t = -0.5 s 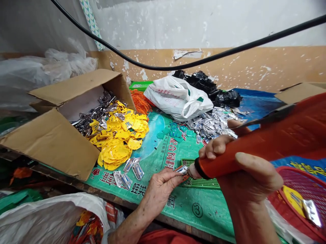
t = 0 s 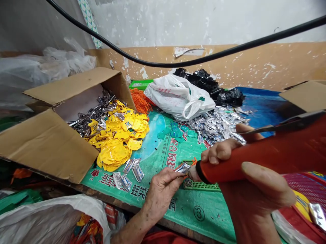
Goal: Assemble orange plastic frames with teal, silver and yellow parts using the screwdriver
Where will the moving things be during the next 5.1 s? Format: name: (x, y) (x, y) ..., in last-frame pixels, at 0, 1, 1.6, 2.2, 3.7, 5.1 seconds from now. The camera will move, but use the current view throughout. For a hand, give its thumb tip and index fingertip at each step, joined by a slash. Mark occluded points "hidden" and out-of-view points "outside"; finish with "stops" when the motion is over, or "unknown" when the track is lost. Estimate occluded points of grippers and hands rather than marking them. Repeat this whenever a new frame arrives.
orange electric screwdriver: (270, 155) (260, 162) (262, 160) (264, 160) outside (303, 169)
orange plastic frame with teal and silver parts: (183, 167) (179, 167) (181, 168) (182, 170) (184, 152) (188, 182)
left hand: (182, 178)/(188, 177) (180, 179)/(185, 180) (181, 181)/(186, 178) (182, 181)/(187, 183) (190, 169)/(194, 167) (191, 189)/(192, 188)
right hand: (248, 162)/(243, 127) (243, 173)/(240, 134) (243, 168)/(246, 134) (242, 170)/(241, 134) (298, 159)/(322, 127) (260, 174)/(269, 149)

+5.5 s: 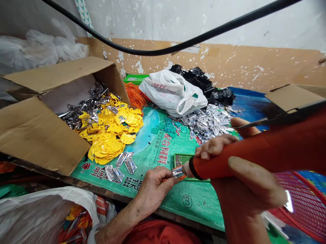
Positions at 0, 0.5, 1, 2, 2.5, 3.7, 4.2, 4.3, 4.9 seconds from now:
orange electric screwdriver: (265, 149) (257, 149) (252, 152) (266, 152) (275, 165) (251, 115) stops
orange plastic frame with teal and silver parts: (178, 173) (178, 172) (177, 174) (173, 173) (176, 164) (176, 163) (180, 166) (182, 169) (184, 176)
left hand: (178, 177)/(174, 188) (176, 176)/(175, 187) (175, 175)/(175, 186) (173, 176)/(173, 186) (167, 178)/(173, 177) (172, 182)/(176, 184) (177, 189)/(183, 193) (179, 191)/(185, 195) (179, 181)/(172, 153)
right hand: (232, 156)/(239, 128) (225, 154)/(230, 123) (221, 159)/(226, 126) (195, 168)/(207, 138) (248, 162)/(267, 126) (202, 167)/(222, 146) (182, 184)/(177, 184) (183, 188)/(178, 191) (185, 176)/(185, 175)

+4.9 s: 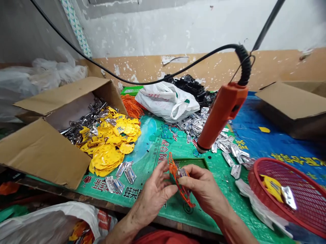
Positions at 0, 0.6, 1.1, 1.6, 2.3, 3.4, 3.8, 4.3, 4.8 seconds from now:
orange plastic frame with teal and silver parts: (179, 181) (181, 187) (172, 182) (165, 180) (148, 202) (133, 224) (132, 207) (142, 184) (144, 174)
small silver plastic part: (130, 175) (130, 175) (130, 175) (130, 175) (130, 175) (132, 172) (137, 161) (158, 171) (162, 172)
left hand: (174, 186)/(168, 159) (175, 178)/(177, 166) (174, 181)/(173, 164) (164, 175)/(163, 164) (155, 202)/(157, 191) (134, 239)/(144, 215) (134, 206)/(137, 195) (147, 175)/(148, 170) (149, 166)/(147, 161)
right hand: (179, 180)/(180, 180) (184, 164)/(177, 175) (181, 167)/(176, 171) (224, 153)/(224, 150) (152, 160)/(151, 163) (132, 175)/(134, 169) (136, 162)/(137, 161) (155, 171)/(157, 170) (160, 174)/(160, 171)

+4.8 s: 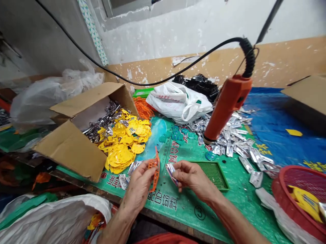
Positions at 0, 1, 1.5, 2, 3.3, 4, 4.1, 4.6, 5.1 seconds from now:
orange plastic frame with teal and silver parts: (155, 174) (171, 188) (171, 186) (170, 187) (191, 188) (195, 193) (195, 193) (194, 193) (201, 194)
small silver plastic part: (172, 174) (155, 173) stops
small silver plastic part: hidden hidden (215, 176) (181, 182) (190, 208) hidden hidden hidden (190, 209)
left hand: (159, 166)/(157, 162) (172, 182)/(167, 172) (175, 184)/(177, 174) (180, 180)/(180, 175) (189, 213)/(204, 201) (191, 216)/(203, 206) (191, 217)/(202, 207) (191, 213)/(194, 218) (184, 202)/(191, 202)
right hand: (170, 175)/(170, 172) (237, 168)/(243, 164) (218, 185)/(221, 191) (183, 186)/(180, 188) (196, 214)/(192, 210) (201, 217)/(201, 214) (201, 217)/(200, 213) (202, 207)/(196, 202) (208, 213)/(204, 210)

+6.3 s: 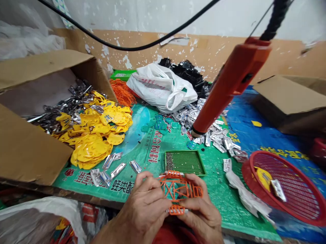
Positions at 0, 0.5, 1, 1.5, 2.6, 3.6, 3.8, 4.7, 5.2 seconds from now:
orange electric screwdriver: (229, 87) (229, 87) (229, 87) (220, 100) (206, 119) (205, 119) (207, 120) (216, 134) (214, 135)
orange plastic frame with teal and silver parts: (178, 192) (164, 190) (155, 195) (154, 193) (152, 186) (153, 186) (152, 188) (152, 191) (152, 191)
small silver plastic part: (176, 213) (166, 202) (158, 186) (158, 183) (155, 175) (156, 176) (156, 177) stops
left hand: (167, 204)/(173, 215) (161, 207)/(163, 220) (162, 189)/(164, 197) (162, 185)/(166, 189) (158, 177)/(164, 176) (161, 180)/(163, 175) (161, 180)/(162, 177) (160, 185)/(163, 180) (160, 184)/(163, 180)
right hand: (181, 210)/(179, 211) (167, 208)/(168, 208) (213, 150)/(232, 133) (186, 122)/(197, 116) (179, 132)/(184, 132) (179, 133)/(183, 134) (180, 132)/(184, 132) (170, 157)/(186, 123) (165, 161)/(184, 122)

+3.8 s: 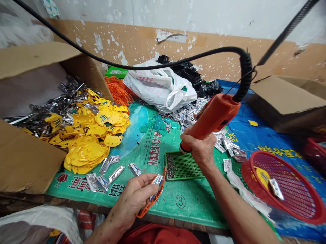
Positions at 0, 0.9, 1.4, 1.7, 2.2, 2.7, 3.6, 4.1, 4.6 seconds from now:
orange electric screwdriver: (210, 121) (229, 140) (226, 140) (226, 141) (226, 142) (245, 133) (210, 124) stops
orange plastic frame with teal and silver parts: (153, 193) (154, 197) (154, 196) (154, 197) (155, 202) (154, 197) (156, 193) stops
small silver plastic part: (157, 181) (159, 183) (158, 183) (158, 184) (161, 188) (158, 184) (158, 179) (159, 181) (161, 185)
left hand: (163, 185)/(163, 180) (162, 190)/(164, 184) (162, 189)/(165, 185) (163, 188)/(164, 185) (168, 193)/(169, 185) (162, 189)/(163, 190) (163, 184)/(162, 176) (165, 185)/(163, 173) (168, 201)/(166, 175)
right hand: (181, 134)/(186, 134) (177, 165)/(193, 126) (172, 170)/(189, 124) (170, 170)/(186, 126) (163, 175)/(173, 164) (185, 151)/(194, 145) (181, 135)/(186, 134) stops

